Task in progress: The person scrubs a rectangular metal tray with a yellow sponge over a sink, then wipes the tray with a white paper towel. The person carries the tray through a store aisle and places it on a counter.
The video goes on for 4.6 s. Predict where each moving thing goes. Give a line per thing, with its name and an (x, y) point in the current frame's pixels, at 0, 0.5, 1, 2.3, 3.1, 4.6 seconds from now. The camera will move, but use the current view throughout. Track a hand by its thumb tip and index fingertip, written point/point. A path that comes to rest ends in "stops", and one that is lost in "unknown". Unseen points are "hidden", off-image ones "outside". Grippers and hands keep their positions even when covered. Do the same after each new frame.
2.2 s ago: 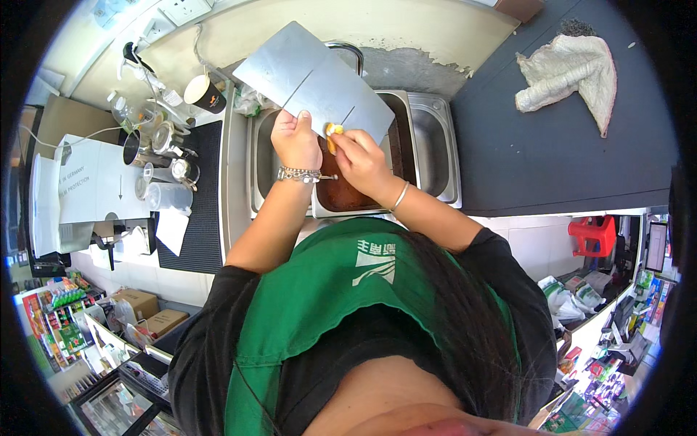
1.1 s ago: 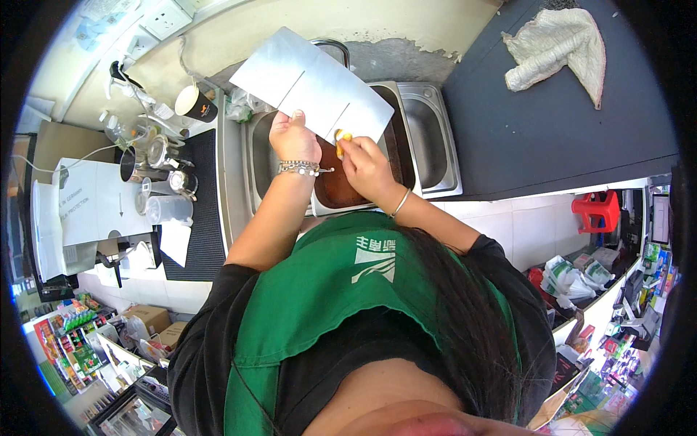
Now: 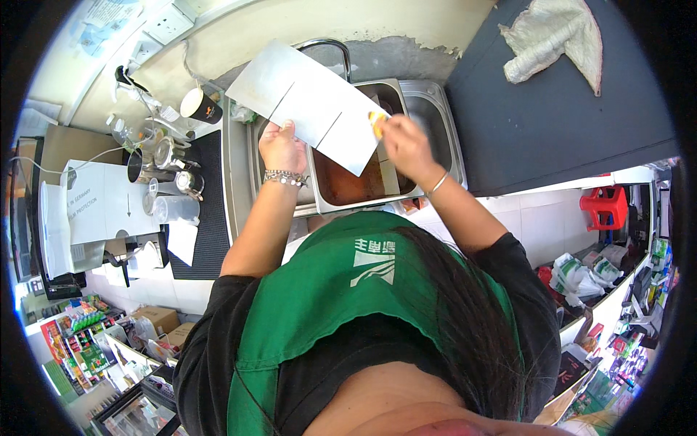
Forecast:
slotted metal divider plate: (307, 105) (318, 108) (319, 109) (321, 108) (341, 109) (284, 97)
yellow-stained wiping wad: (377, 123) (375, 103) (356, 110) (337, 96) (374, 28) (372, 165)
left hand: (291, 121)/(289, 109) (306, 122)/(303, 109) (308, 124)/(306, 109) (315, 126)/(314, 112) (324, 126)/(327, 120) (260, 110)/(258, 98)
right hand: (389, 134)/(381, 125) (385, 111)/(376, 103) (370, 116)/(360, 111) (349, 107)/(338, 98) (379, 30)/(376, 24) (378, 162)/(376, 159)

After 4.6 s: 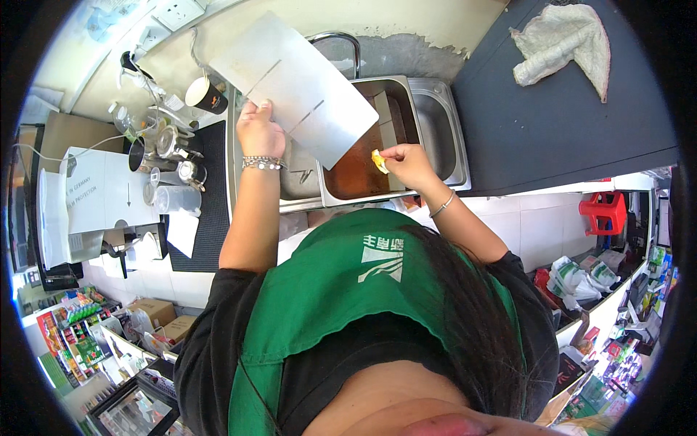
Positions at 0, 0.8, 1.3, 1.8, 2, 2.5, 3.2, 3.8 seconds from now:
slotted metal divider plate: (294, 89) (289, 97) (296, 99) (280, 104) (238, 115) (292, 160) (296, 147) hidden
yellow-stained wiping wad: (379, 160) (400, 109) (369, 98) (365, 107) (416, 111) (470, 168) (449, 240) (395, 223)
left hand: (269, 101)/(267, 89) (263, 111)/(259, 97) (276, 115)/(276, 100) (267, 119)/(264, 106) (224, 132)/(220, 122) (276, 155)/(278, 156) (287, 159)/(287, 165) (247, 198)/(247, 213)
right hand: (385, 158)/(383, 155) (408, 115)/(406, 107) (383, 108)/(377, 100) (375, 115)/(376, 116) (424, 116)/(422, 109) (473, 173)/(476, 168) (447, 244)/(450, 244) (398, 226)/(398, 226)

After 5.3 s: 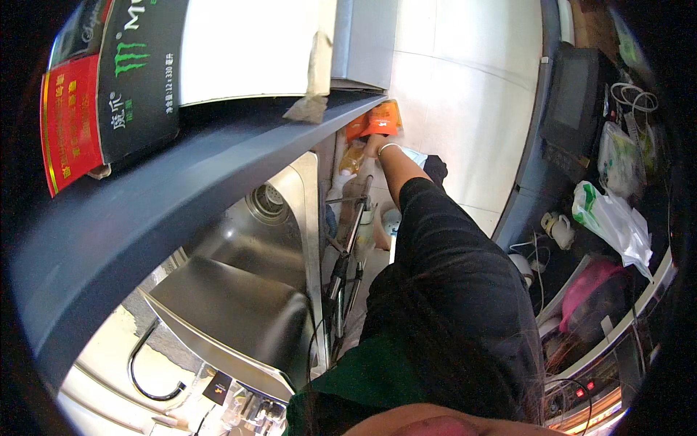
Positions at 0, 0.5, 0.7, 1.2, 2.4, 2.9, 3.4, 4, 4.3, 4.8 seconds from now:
white paper towel: hidden hidden hidden hidden (315, 422) (318, 415) (329, 416) (331, 413) (318, 427) (324, 417)
left hand: (308, 381)/(311, 379) (304, 383)/(307, 381) (308, 387)/(311, 385) (311, 400)/(314, 394) (332, 406)/(346, 409) (335, 403)/(344, 401) (342, 406)/(351, 408) (344, 403)/(352, 408) (326, 411)/(323, 414) (326, 406)/(322, 404)
right hand: (365, 147)/(367, 141) (369, 139)/(370, 128) (373, 153)/(371, 138) (409, 194)/(407, 186) (237, 425)/(243, 423) (267, 423)/(273, 419) (262, 423)/(265, 420) (256, 411)/(258, 404) (253, 397)/(257, 392) (264, 409)/(263, 403)

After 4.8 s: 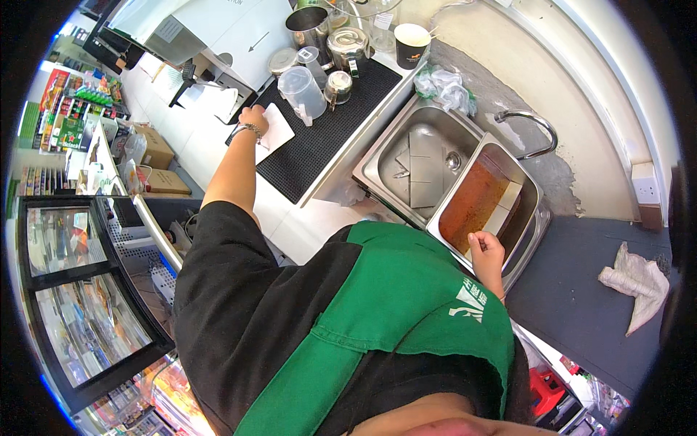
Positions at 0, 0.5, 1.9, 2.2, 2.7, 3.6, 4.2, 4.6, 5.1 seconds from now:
white paper towel: (273, 131) (272, 133) (518, 293) (529, 285) (532, 278) (532, 207) (516, 194) (517, 201) (523, 204)
slotted metal divider plate: (499, 214) (499, 214) (499, 214) (501, 211) (493, 212) (481, 199) stops
left hand: (261, 119)/(261, 111) (263, 113)/(260, 112) (507, 266)/(498, 268) (488, 256)/(482, 248) (490, 237)/(481, 227) (466, 210)/(459, 206) stops
right hand: (471, 237)/(473, 240) (454, 231)/(457, 233) (528, 297)/(525, 288) (535, 291)/(539, 285) (538, 284)/(541, 276) (537, 223)/(540, 211) (522, 200)/(528, 189) (525, 208)/(524, 200) (533, 212)/(530, 204)

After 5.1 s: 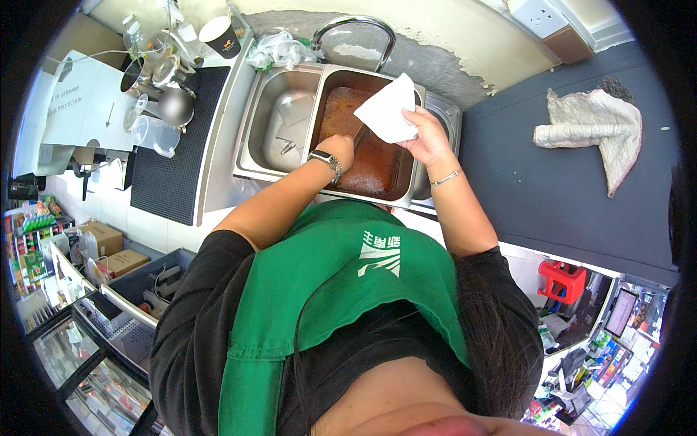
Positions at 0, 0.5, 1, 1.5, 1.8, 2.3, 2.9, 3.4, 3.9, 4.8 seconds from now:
white paper towel: (388, 110) (376, 109) (363, 120) (357, 125) (352, 139) (351, 142) (355, 152) (367, 113) (364, 138) (367, 138)
slotted metal divider plate: (359, 135) (360, 132) (370, 112) (361, 112) (355, 118) (355, 118) (354, 123) (364, 136) (373, 112) (375, 129)
left hand: (348, 147)/(343, 150) (344, 147)/(343, 148) (346, 150)/(345, 149) (351, 153)/(347, 153) (349, 154)/(346, 155) (348, 154)/(345, 155) (348, 156)/(345, 155) (366, 159)/(364, 162) (370, 159)/(367, 160) (367, 162)/(363, 165)
right hand: (404, 112)/(399, 106) (394, 112)/(387, 106) (361, 133)/(364, 125) (360, 134)/(358, 131) (353, 153)/(352, 149) (351, 154)/(350, 154) (352, 154)/(350, 156) (383, 113)/(374, 111) (371, 136)/(373, 136) (380, 132)/(380, 130)

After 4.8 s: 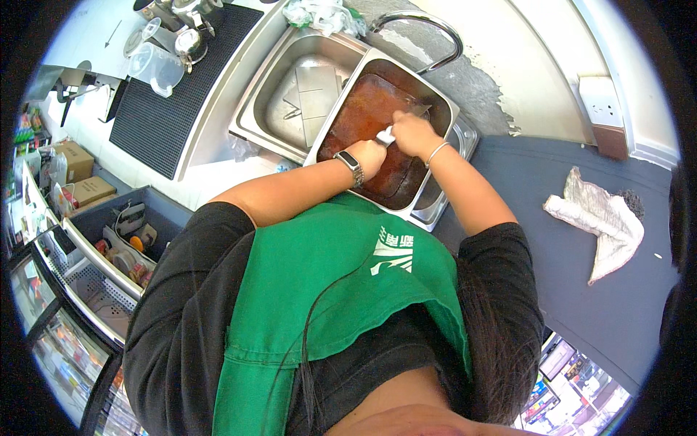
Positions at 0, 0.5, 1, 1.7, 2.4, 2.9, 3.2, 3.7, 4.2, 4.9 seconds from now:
white paper towel: (386, 136) (397, 117) (399, 111) (458, 145) (454, 162) (468, 171) (476, 176) (477, 178) (478, 179) (473, 168)
slotted metal divider plate: (396, 131) (386, 134) (389, 119) (381, 126) (373, 124) (381, 104) (378, 91) (380, 86) (381, 83) (380, 76)
left hand: (377, 161)/(372, 162) (372, 153)/(366, 149) (381, 130)/(378, 129) (372, 130)/(367, 125) (364, 118)/(354, 118) (360, 113)/(353, 113) (357, 108)/(352, 107) (358, 104)/(353, 104) (360, 102)/(354, 103) (357, 99)/(352, 98)
right hand: (401, 135)/(401, 133) (405, 123)/(404, 121) (407, 120)/(404, 119) (472, 145)/(462, 127) (463, 164)/(459, 146) (478, 176)/(475, 159) (485, 183)/(486, 168) unknown

